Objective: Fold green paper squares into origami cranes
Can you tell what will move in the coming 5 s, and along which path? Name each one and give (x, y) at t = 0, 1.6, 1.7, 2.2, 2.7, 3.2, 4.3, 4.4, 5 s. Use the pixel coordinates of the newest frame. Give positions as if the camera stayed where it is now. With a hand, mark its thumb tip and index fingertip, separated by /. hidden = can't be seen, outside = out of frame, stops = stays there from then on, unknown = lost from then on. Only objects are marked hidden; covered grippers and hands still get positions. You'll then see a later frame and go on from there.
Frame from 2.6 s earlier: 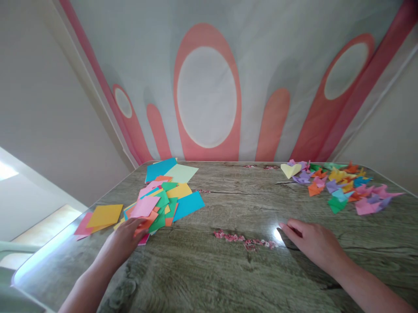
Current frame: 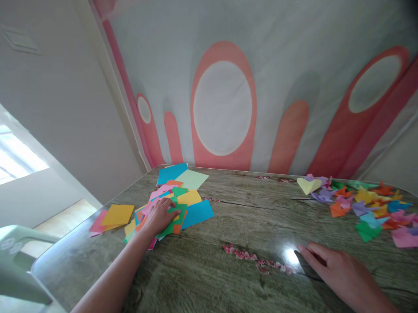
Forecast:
green paper square: (172, 204) (170, 206) (170, 206) (168, 208) (174, 205) (181, 208) (286, 252) (288, 256) (284, 249)
left hand: (179, 211)/(175, 208) (173, 205)/(170, 210) (173, 205)/(169, 210) (167, 199)/(164, 205) (168, 198)/(168, 198) (181, 202)/(180, 196) (285, 271)/(288, 232) (276, 259)/(282, 248) (271, 253)/(280, 242)
right hand: (301, 252)/(316, 268) (302, 252)/(316, 266) (301, 254)/(315, 267) (302, 254)/(314, 267) (302, 254)/(315, 266) (302, 252)/(314, 266) (307, 262)/(295, 256) (305, 262)/(295, 259) (302, 258)/(299, 267)

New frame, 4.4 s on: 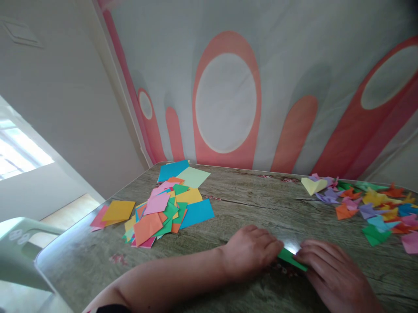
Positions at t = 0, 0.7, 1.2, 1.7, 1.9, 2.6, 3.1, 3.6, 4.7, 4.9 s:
green paper square: (289, 258) (285, 251) (277, 248) (277, 247) (278, 248) (278, 247) (279, 254) (278, 253) (277, 250) (277, 247)
left hand: (277, 261)/(283, 249) (271, 254)/(281, 243) (265, 256)/(266, 252) (264, 256)/(267, 251) (266, 257)/(269, 251) (265, 255)/(264, 258) (266, 267)/(262, 269) (269, 260)/(262, 260) (275, 245)/(278, 243) (278, 248)/(284, 252)
right hand: (307, 265)/(296, 261) (304, 260)/(301, 270) (299, 266)/(290, 261) (298, 267)/(288, 261) (296, 265)/(289, 261) (297, 262)/(294, 265) (298, 272)/(296, 277) (297, 266)/(301, 277) (300, 262)/(292, 262) (296, 259)/(293, 264)

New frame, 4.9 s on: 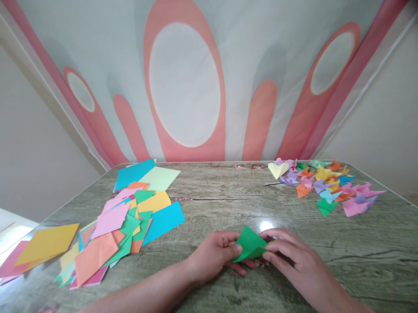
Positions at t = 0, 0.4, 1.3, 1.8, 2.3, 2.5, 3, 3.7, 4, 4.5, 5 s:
green paper square: (250, 245) (254, 245) (256, 245) (256, 246) (259, 235) (260, 234) (259, 234) (258, 238) stops
blue paper sheet: (164, 222) (164, 222) (164, 222) (164, 222) (164, 222) (165, 222) (166, 163) (150, 190) stops
left hand: (249, 250)/(256, 249) (251, 245)/(261, 257) (254, 251)/(253, 267) (254, 254)/(254, 275) (171, 212)/(181, 199) (172, 214)/(183, 201) (153, 158)/(150, 160) (206, 203)/(208, 195) (269, 250)/(270, 253) (267, 246)/(270, 259) (266, 246)/(269, 258)
right hand: (268, 253)/(265, 258) (266, 248)/(270, 259) (266, 248)/(268, 257) (265, 248)/(266, 257) (272, 236)/(275, 245) (272, 236)/(275, 245) (272, 235)/(274, 245) (270, 240)/(273, 248) (270, 242)/(272, 252) (269, 241)/(271, 248) (269, 239)/(271, 246)

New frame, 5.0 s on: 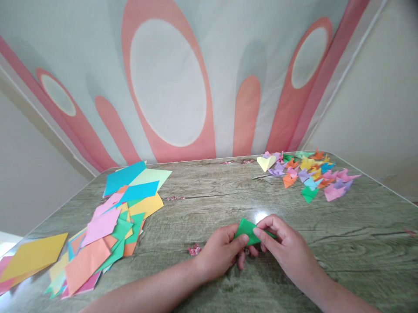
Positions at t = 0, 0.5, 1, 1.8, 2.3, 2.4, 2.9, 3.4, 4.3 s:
green paper square: (247, 231) (247, 232) (246, 242) (244, 247) (243, 250) (243, 249) (242, 255) (241, 256) (234, 248)
left hand: (252, 236)/(257, 247) (251, 235)/(256, 246) (245, 234)/(246, 243) (243, 242)/(241, 250) (246, 239)/(244, 246) (246, 239)/(243, 246) (241, 243)/(243, 252) (239, 246)/(240, 250) (231, 235)/(233, 239)
right hand: (256, 229)/(259, 236) (256, 229)/(257, 232) (253, 234)/(254, 242) (249, 243)/(249, 249) (250, 243)/(255, 250) (250, 241)/(253, 248) (251, 242)/(253, 250) (250, 244)/(253, 250) (250, 250)/(236, 245)

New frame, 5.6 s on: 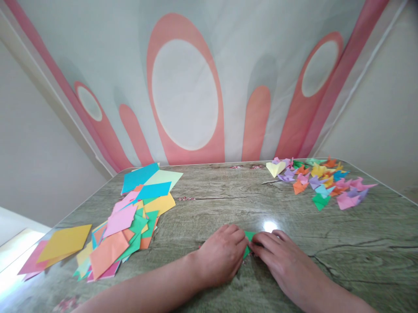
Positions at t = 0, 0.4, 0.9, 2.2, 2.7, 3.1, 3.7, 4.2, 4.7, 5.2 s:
left hand: (246, 255)/(245, 253) (245, 258)/(250, 247) (243, 262)/(253, 248) (240, 268)/(253, 254) (233, 275)/(247, 264) (229, 281)/(244, 269) (227, 284)/(242, 272) (226, 283)/(241, 273) (226, 285)/(243, 274) (225, 286)/(243, 273)
right hand: (260, 254)/(253, 255) (261, 260)/(248, 256) (265, 258)/(253, 258) (280, 247)/(265, 244) (280, 247)/(265, 245) (281, 246)/(264, 243) (281, 246)/(264, 243) (282, 245)/(264, 242) (279, 242)/(263, 241) (253, 270)/(239, 263)

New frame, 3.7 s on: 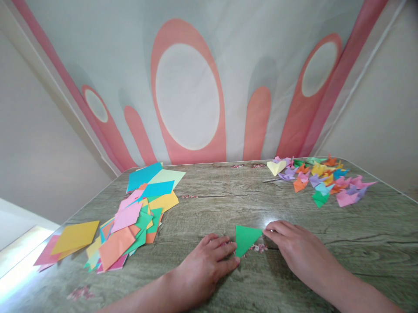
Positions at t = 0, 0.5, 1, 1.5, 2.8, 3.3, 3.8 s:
left hand: (228, 276)/(242, 264) (227, 274)/(242, 265) (228, 276)/(243, 266) (227, 278)/(244, 266) (258, 267)/(256, 246) (257, 259)/(252, 250) (246, 264)/(241, 259)
right hand: (281, 241)/(264, 238) (281, 240)/(264, 237) (279, 237)/(264, 237) (253, 262)/(240, 256) (275, 236)/(262, 236) (268, 240)/(258, 240) (271, 237)/(259, 240)

